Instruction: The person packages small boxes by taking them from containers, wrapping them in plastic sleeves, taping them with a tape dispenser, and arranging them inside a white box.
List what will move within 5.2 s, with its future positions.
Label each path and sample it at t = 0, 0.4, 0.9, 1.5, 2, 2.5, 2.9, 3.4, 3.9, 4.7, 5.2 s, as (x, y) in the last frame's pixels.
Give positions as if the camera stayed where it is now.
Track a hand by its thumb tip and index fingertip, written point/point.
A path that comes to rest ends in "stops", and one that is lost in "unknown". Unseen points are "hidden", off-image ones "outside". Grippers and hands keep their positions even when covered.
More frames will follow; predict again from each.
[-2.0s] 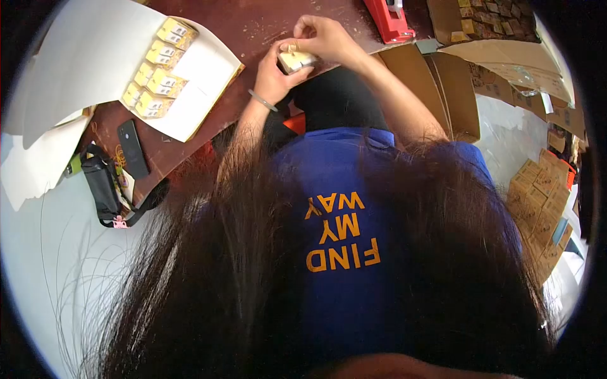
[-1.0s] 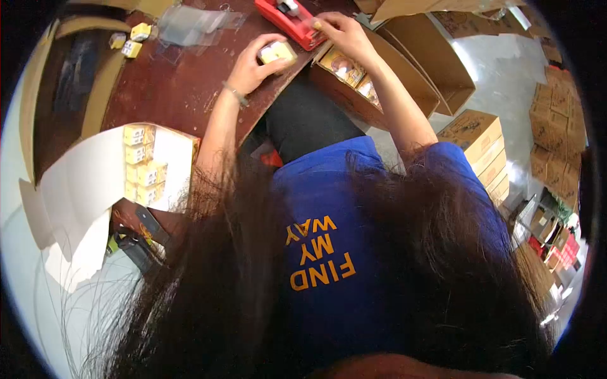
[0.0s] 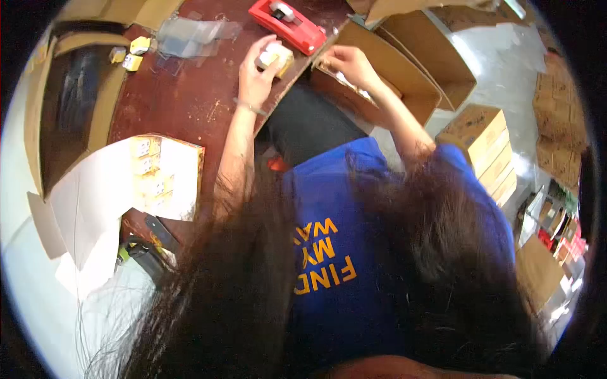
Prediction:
clear pack of two yellow boxes: (276, 59) (267, 67) (270, 71) (285, 54) (281, 56) (266, 68) (225, 138) (154, 166) stops
clear plastic sleeve: hidden hidden hidden hidden hidden hidden hidden hidden (181, 38) (212, 164) (232, 183)
left hand: (282, 53)/(277, 32) (262, 66)/(260, 50) (234, 73)/(231, 56) (288, 54)/(292, 36) (283, 56)/(286, 40) (261, 64)/(262, 50) (200, 153)/(209, 141) (200, 198)/(189, 191) outside (211, 171)/(208, 137) (245, 189)/(242, 162)
right hand: (322, 56)/(322, 57) (274, 68)/(269, 60) (273, 79)/(270, 50) (305, 28)/(307, 26) (314, 61)/(309, 60) (277, 83)/(275, 61) (229, 159)/(204, 142) (154, 165)/(139, 162) (188, 30)/(196, 11) (223, 139)/(216, 134) (228, 172)/(219, 170)

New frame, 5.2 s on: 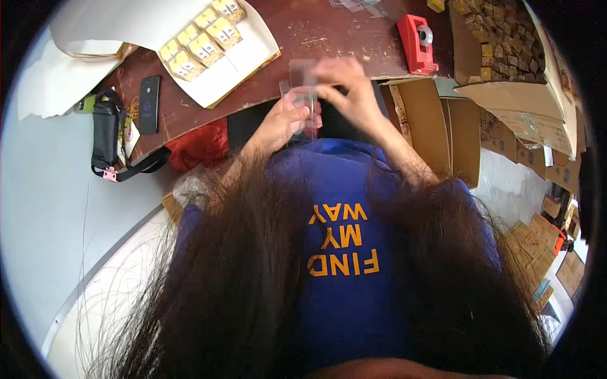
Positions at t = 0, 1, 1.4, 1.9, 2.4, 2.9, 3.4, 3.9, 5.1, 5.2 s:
clear plastic sleeve: (303, 99) (307, 124) (317, 104) (329, 74) (321, 67) (339, 80) (335, 98) (331, 113) (311, 47) (306, 48)
small yellow printed box: hidden hidden hidden hidden hidden outside (336, 53) (344, 64) (344, 43) (338, 43)
left hand: (307, 114)/(317, 93) (298, 112)/(314, 107) (319, 96)/(318, 74) (333, 57)/(323, 32) (311, 62)/(318, 57) (323, 42)/(334, 54) (327, 66)/(339, 59) (325, 65)/(358, 74) (274, 40)/(281, 32) (270, 38)/(275, 29)
right hand: (319, 85)/(314, 76) (309, 109)/(303, 102) (327, 91)/(318, 82) (333, 65)/(348, 27) (469, 14)/(480, 19) (438, 5)/outside (350, 68)/(342, 25) (359, 54)/(317, 39) (351, 54)/(353, 25) (340, 61)/(344, 30)

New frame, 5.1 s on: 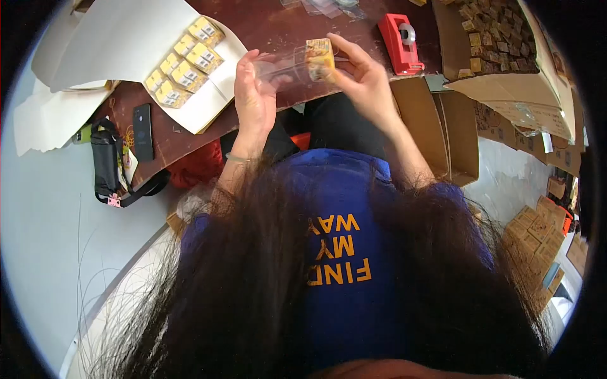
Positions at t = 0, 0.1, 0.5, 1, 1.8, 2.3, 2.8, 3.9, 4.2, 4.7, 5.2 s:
clear plastic sleeve: (287, 68) (281, 70) (278, 78) (274, 85) (274, 86) (267, 91) (268, 99) (273, 102) (276, 92) (286, 95) (310, 42)
small yellow printed box: (320, 60) (313, 61) (309, 70) (304, 78) (300, 77) (293, 84) (294, 97) (301, 100) (300, 87) (272, 95) (306, 43)
left hand: (249, 65)/(256, 54) (245, 65)/(250, 53) (250, 75)/(247, 60) (243, 81)/(241, 66) (258, 88)/(240, 70) (242, 90)/(233, 75) (245, 96)/(235, 79) (259, 100)/(247, 81) (260, 93)/(251, 74) (258, 90)/(274, 69) (316, 59)/(308, 30)
right hand: (328, 71)/(327, 39) (317, 79)/(318, 45) (312, 89)/(317, 55) (307, 96)/(309, 58) (313, 89)/(309, 66) (306, 95)/(301, 74) (309, 95)/(303, 81) (314, 94)/(304, 83) (322, 85)/(319, 68) (305, 114)/(289, 103) outside

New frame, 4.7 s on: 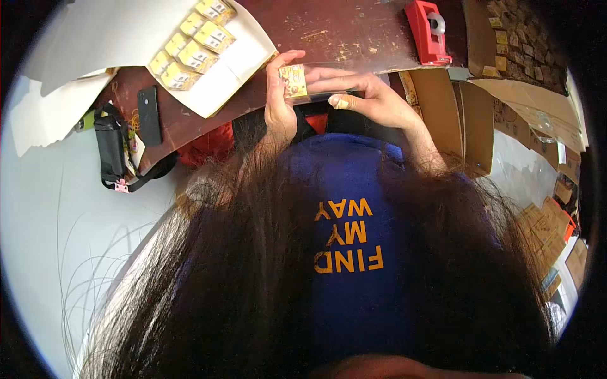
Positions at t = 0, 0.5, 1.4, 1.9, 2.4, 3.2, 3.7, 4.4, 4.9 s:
clear plastic sleeve: (308, 83) (332, 23) (331, 24) (333, 48) (334, 50) (329, 56) (330, 59) (357, 47) (385, 45)
small yellow printed box: (293, 82) (328, 24) (328, 25) (330, 50) hidden hidden hidden hidden hidden
small yellow and white box: hidden hidden outside (344, 4) (332, 48) (324, 49) (327, 58) (357, 49) (384, 43)
left hand: (278, 77)/(295, 53) (339, 42)/(330, 10) (334, 39)/(321, 14) (338, 65)/(325, 37) (338, 65)/(325, 38) (328, 49)/(335, 37) (329, 60)/(329, 38) (348, 64)/(335, 34) (392, 55)/(404, 33)
right hand: (329, 105)/(313, 93) outside outside (343, 15)/outside (349, 37)/(340, 27) (341, 60)/(331, 46) (336, 49)/(332, 45) (352, 57)/(354, 41) (454, 54)/(459, 50)

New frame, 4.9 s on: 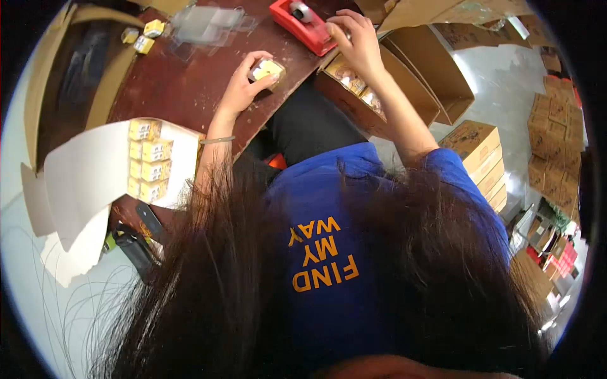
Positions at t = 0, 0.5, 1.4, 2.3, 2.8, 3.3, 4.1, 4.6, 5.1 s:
clear plastic sleeve: (268, 72) (302, 57) (289, 62) (287, 61) (295, 66) (308, 51) (299, 54) (257, 105) (154, 129)
small yellow printed box: hidden hidden hidden hidden (283, 73) (310, 47) (300, 50) (242, 105) hidden
small yellow and white box: (267, 71) (301, 54) (289, 60) (285, 58) (307, 58) (312, 60) (284, 91) (267, 110) (153, 129)
left hand: (279, 76)/(276, 48) (309, 61)/(311, 39) (284, 55)/(292, 43) (283, 56)/(289, 45) (265, 57)/(269, 45) (306, 49)/(313, 30) (298, 53)/(304, 34) (229, 101)/(241, 93) (207, 176)/(195, 170)
right hand: (329, 27)/(330, 19) (340, 36)/(339, 39) (309, 67)/(305, 66) (299, 63)/(291, 51) (301, 68)/(298, 49) (332, 27)/(332, 32) (311, 60)/(310, 49) (260, 116)/(244, 104) (156, 139)/(137, 131)

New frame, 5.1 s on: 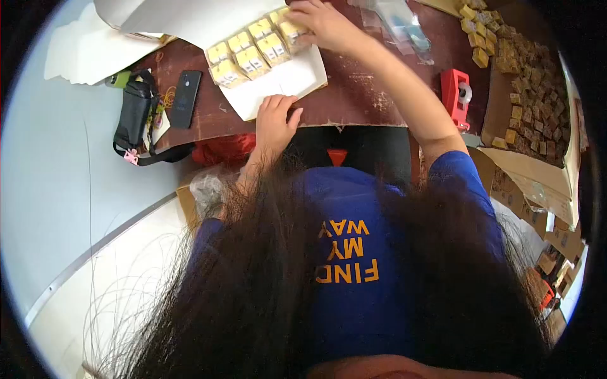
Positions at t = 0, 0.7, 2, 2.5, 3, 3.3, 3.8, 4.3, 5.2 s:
clear plastic sleeve: hidden (398, 24) (355, 155) (354, 151) (362, 140) (371, 108) (372, 100) (385, 95) (369, 81)
left hand: (299, 113)/(295, 98) (338, 108)/(338, 93) (347, 136)/(359, 128) (354, 166)/(361, 154) (372, 145)/(371, 116) (381, 123)/(375, 87) (384, 116)/(373, 80) (389, 107)/(383, 75) (353, 60)/(368, 64)
right hand: (298, 43)/(288, 19) (413, 22)/(422, 23) (364, 139)/(361, 131) (358, 142)/(354, 136) (372, 129)/(367, 120) (381, 106)/(377, 98) (388, 104)/(381, 93) (397, 105)/(404, 81) (501, 55)/(512, 66)

